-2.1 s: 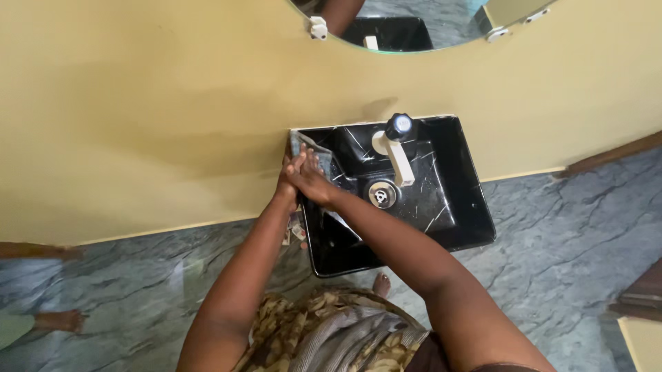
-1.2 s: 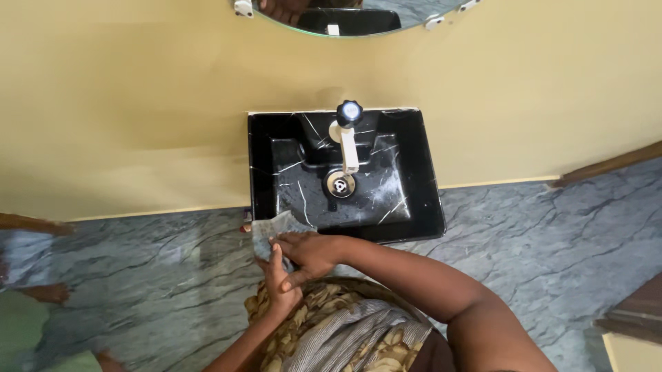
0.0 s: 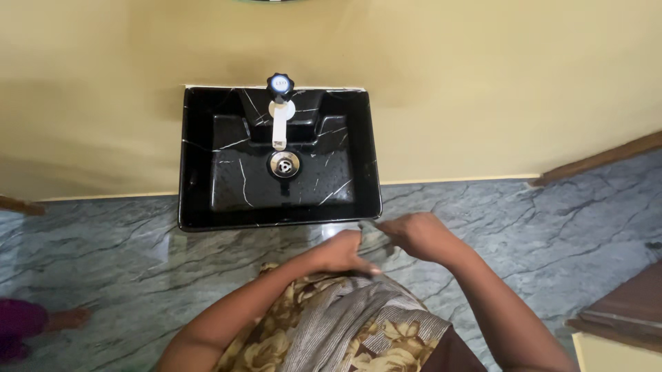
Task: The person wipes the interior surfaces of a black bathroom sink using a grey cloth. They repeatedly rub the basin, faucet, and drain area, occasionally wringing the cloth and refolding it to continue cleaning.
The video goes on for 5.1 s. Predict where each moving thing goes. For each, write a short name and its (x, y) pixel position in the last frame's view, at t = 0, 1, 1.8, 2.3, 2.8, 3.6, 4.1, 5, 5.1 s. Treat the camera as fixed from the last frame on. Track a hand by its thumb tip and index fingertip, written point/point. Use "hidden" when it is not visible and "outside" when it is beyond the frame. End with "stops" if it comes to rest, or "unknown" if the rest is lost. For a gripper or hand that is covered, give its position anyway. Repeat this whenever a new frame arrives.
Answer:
grey cloth: (374, 243) (270, 172) (269, 160) (319, 172) (318, 175) (317, 164) (309, 163) (295, 195) (293, 208)
left hand: (375, 273)/(378, 251) (271, 191)/(258, 171) (279, 180)/(270, 168) (334, 208)/(333, 201) (321, 217)/(323, 198) (323, 201)/(325, 183) (328, 195)/(327, 182) (289, 223)/(293, 215) (271, 234)/(279, 222)
right hand: (394, 240)/(376, 223) (275, 200)/(275, 187) (281, 195)/(274, 178) (333, 191)/(335, 174) (329, 207)/(328, 187) (331, 193)/(334, 166) (316, 180)/(326, 174) (307, 214)/(314, 208) (321, 237)/(311, 209)

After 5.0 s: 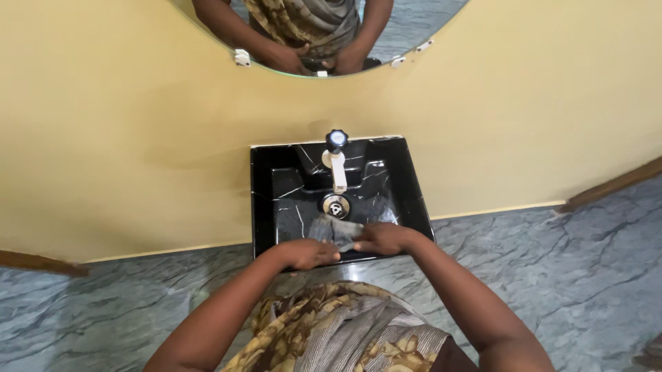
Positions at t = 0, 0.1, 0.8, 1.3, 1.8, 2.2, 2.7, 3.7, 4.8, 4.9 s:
grey cloth: (339, 232) (341, 246) (343, 249) (339, 224) (350, 219) (352, 243) (364, 233) (378, 160) (293, 253) (281, 257)
left hand: (338, 261)/(337, 253) (323, 272)/(327, 260) (295, 259)/(311, 246) (286, 238)/(308, 227) (284, 236)/(304, 222) (311, 269)/(315, 239) (371, 261)/(373, 237) (384, 193)/(377, 161) (291, 310)/(281, 261) (285, 312)/(269, 263)
right hand: (354, 251)/(357, 244) (371, 273)/(357, 246) (386, 244)/(379, 237) (389, 241)/(395, 223) (402, 215)/(405, 209) (389, 246)/(392, 226) (375, 251)/(384, 241) (380, 183)/(380, 156) (299, 278)/(291, 258) (290, 283)/(283, 261)

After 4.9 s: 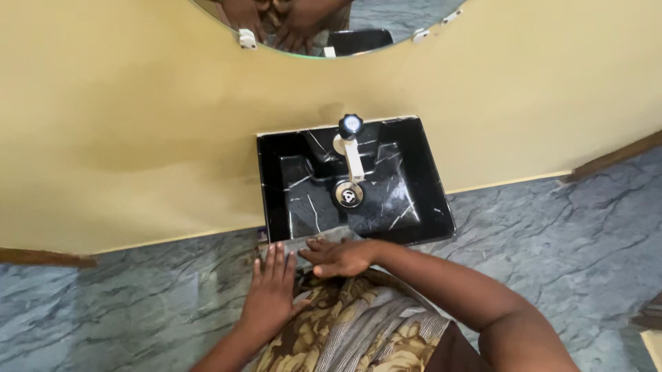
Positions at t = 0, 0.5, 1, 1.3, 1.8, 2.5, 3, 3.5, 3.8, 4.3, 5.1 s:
grey cloth: (301, 247) (296, 214) (288, 180) (293, 167) (302, 208) (314, 252) (373, 233) (362, 203) (344, 203) (355, 184) (366, 225)
left hand: (310, 302)/(289, 253) (291, 219)/(273, 193) (285, 180)/(265, 154) (279, 172)/(265, 150) (286, 216)/(270, 185) (317, 267)/(291, 245) (377, 248)/(364, 235) (338, 222)/(343, 191) (347, 224)/(323, 195) (363, 209)/(346, 181) (359, 248)/(351, 226)
right hand: (315, 274)/(302, 250) (270, 223)/(282, 194) (273, 186)/(283, 158) (267, 185)/(278, 147) (295, 232)/(291, 196) (349, 289)/(327, 247) (411, 250)/(387, 227) (413, 206)/(391, 191) (368, 218)/(360, 192) (360, 207)/(363, 171) (378, 245)/(380, 226)

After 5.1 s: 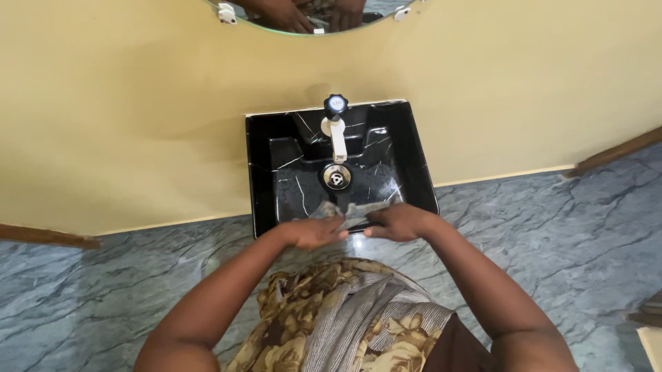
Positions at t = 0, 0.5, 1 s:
grey cloth: (355, 214) (334, 229) (434, 195)
left hand: (346, 237)/(342, 216) (322, 245)/(320, 228) (447, 216)/(424, 179)
right hand: (365, 234)/(370, 216) (356, 235)/(353, 227) (439, 213)/(462, 194)

